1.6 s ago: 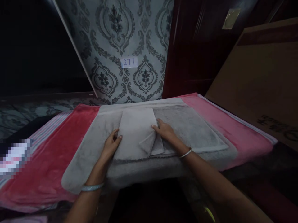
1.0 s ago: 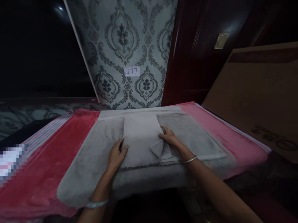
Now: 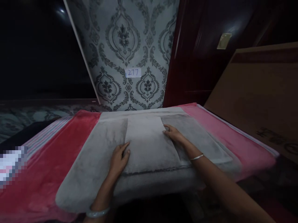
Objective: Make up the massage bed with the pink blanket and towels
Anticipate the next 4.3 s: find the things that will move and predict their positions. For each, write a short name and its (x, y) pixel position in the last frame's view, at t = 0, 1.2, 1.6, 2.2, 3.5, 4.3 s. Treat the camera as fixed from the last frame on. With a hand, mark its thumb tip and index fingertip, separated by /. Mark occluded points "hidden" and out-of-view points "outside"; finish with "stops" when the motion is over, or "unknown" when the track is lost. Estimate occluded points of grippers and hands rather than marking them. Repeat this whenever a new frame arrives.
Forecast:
grey plush towel: (161, 143) (157, 145) (160, 144) (159, 145) (161, 143) (149, 125)
left hand: (128, 150)/(129, 143) (129, 121)/(128, 119) unknown
right hand: (164, 132)/(162, 126) (161, 126)/(157, 120) (163, 125)/(160, 120) (163, 124)/(160, 118) (170, 140)/(170, 131) (160, 151)/(158, 140)

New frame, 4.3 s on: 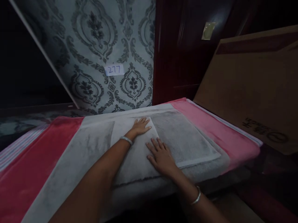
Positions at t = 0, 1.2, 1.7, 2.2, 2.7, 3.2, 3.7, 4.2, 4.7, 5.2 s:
grey plush towel: (151, 147) (151, 147) (151, 147) (147, 147) (146, 146) (137, 144) (143, 147) (141, 146) (140, 147) (140, 148)

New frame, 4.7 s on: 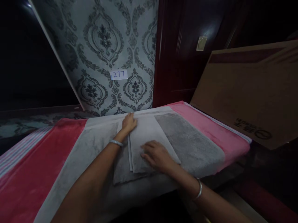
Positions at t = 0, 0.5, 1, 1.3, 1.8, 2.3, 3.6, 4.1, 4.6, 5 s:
grey plush towel: (145, 146) (144, 147) (144, 147) (144, 147) (144, 147) (145, 148) (134, 157) (137, 157) stops
left hand: (137, 121)/(135, 115) (152, 129)/(153, 123) (155, 124)/(154, 119) (148, 127)/(147, 121) (139, 125)/(137, 120) (135, 124)/(132, 120) (99, 154)/(99, 151) (110, 145)/(104, 138) (106, 143)/(103, 134) (129, 148)/(125, 138)
right hand: (140, 159)/(139, 150) (142, 162)/(139, 146) (142, 161)/(139, 146) (143, 161)/(140, 147) (148, 157)/(143, 147) (161, 133)/(160, 129) (158, 170)/(152, 163) (160, 140)/(160, 133) (162, 139)/(161, 131) (135, 145)/(136, 136)

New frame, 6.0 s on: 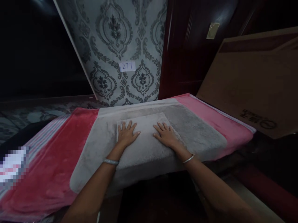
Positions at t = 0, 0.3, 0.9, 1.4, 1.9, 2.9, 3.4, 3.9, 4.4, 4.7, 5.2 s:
grey plush towel: (146, 138) (146, 138) (146, 138) (146, 138) (146, 138) (146, 138) (146, 138) (145, 140) (149, 136) (159, 127) (161, 138)
left hand: (139, 132)/(136, 124) (140, 133)/(136, 125) (127, 144)/(122, 136) (153, 133)/(149, 125) (131, 127)/(128, 121) (133, 132)/(131, 124) (135, 150)/(129, 140) (119, 137)/(115, 136) (125, 122)/(122, 126) (137, 100)/(134, 101) (157, 133)/(158, 124)
right hand: (153, 135)/(154, 126) (153, 134)/(154, 126) (154, 134)/(153, 126) (154, 128)/(152, 122) (154, 126)/(153, 120) (155, 121)/(153, 116) (164, 135)/(162, 128) (167, 128)/(167, 122) unknown

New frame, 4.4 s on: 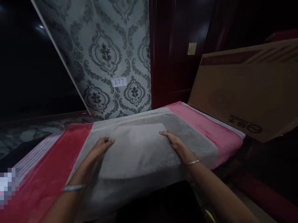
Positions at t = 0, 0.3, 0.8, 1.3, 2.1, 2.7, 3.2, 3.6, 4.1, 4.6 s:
grey plush towel: (139, 151) (147, 142) (151, 152) (151, 152) (154, 152) (151, 151) (152, 153) (144, 155) (144, 160) (141, 159)
left hand: (115, 138)/(114, 141) (127, 115)/(126, 115) (150, 145)/(150, 136) (144, 131)/(143, 125) (155, 123)/(154, 119) (144, 138)/(145, 131) (130, 153)/(130, 150) (126, 148)/(124, 140) (125, 153)/(122, 149) (126, 166)/(126, 162)

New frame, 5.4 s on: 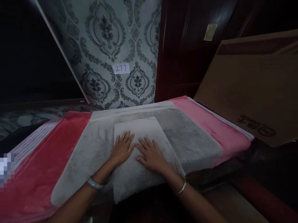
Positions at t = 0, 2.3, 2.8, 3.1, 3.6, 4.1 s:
grey plush towel: (142, 155) (150, 120) (207, 136) outside outside outside
right hand: (136, 159)/(135, 145) (172, 151)/(162, 147) (283, 191)/(243, 168) unknown

